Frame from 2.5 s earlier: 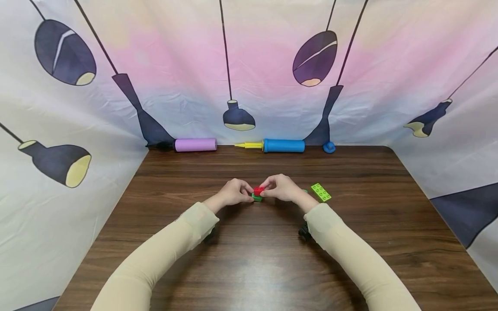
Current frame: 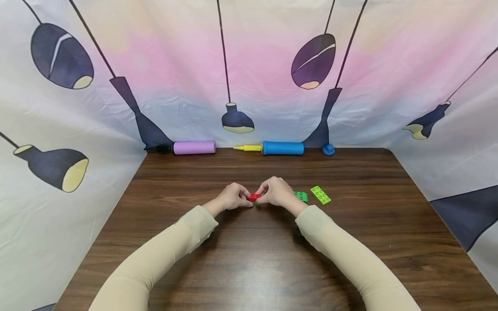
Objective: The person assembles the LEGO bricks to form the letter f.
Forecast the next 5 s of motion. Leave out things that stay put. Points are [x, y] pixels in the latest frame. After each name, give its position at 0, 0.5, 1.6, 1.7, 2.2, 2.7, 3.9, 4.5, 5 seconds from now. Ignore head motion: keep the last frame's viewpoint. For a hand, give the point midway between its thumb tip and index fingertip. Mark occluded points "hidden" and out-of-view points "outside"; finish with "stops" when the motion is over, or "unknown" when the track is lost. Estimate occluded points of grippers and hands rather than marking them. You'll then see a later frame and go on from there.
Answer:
lime green LEGO plate: [320, 194] [320, 194] [320, 194] [320, 194] [320, 194] hidden [321, 194] [316, 185] [300, 186]
right hand: [250, 200] [250, 202] [251, 198] [250, 198] [263, 189] [292, 187] [320, 200] [314, 190] [297, 190]

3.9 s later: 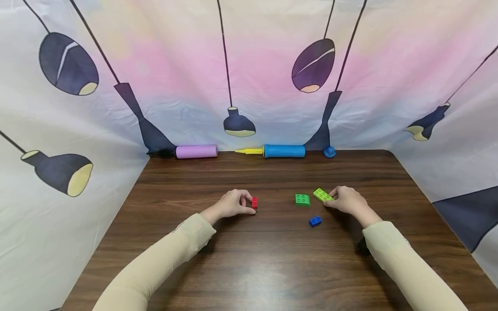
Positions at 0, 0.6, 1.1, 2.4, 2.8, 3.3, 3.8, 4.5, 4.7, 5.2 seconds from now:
lime green LEGO plate: [323, 196] [317, 187] [302, 189] [258, 196] [258, 198] stops
right hand: [322, 202] [316, 192] [299, 193] [255, 197] [255, 199] stops

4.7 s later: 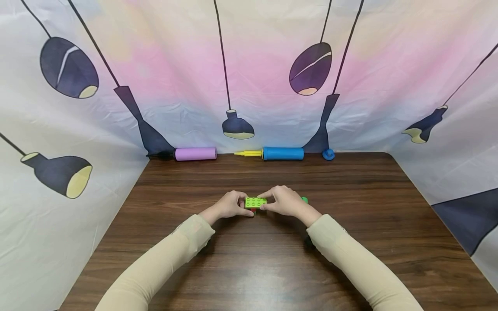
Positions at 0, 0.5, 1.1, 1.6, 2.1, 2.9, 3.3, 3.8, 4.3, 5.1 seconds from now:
small blue LEGO brick: [313, 224] [313, 224] [313, 224] [313, 224] [313, 224] [314, 224] [311, 219] [299, 206] [287, 195] [271, 194]
right hand: [252, 204] [252, 204] [253, 202] [264, 191] [296, 206] [309, 227] [306, 223] [294, 207] [281, 197] [265, 197]

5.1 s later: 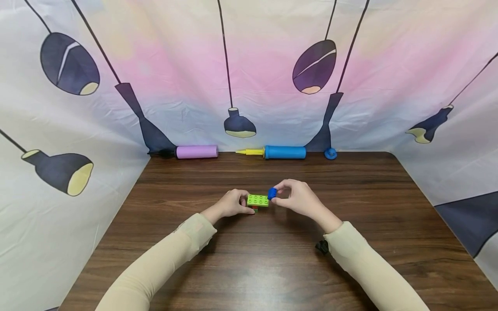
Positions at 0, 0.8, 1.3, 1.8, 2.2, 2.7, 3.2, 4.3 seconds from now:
small blue LEGO brick: [272, 194] [267, 195] [264, 193] [258, 196] stops
right hand: [267, 196] [260, 197] [257, 192] [250, 196] stops

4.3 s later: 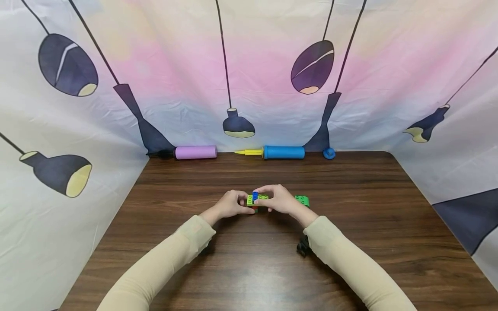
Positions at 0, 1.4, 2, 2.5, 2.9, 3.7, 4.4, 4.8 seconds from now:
wide green LEGO brick: [302, 200] [301, 201] [299, 201] [289, 196] [275, 191] [259, 191] stops
right hand: [248, 197] [297, 201] [295, 205] [284, 197] [270, 192] [253, 190] stops

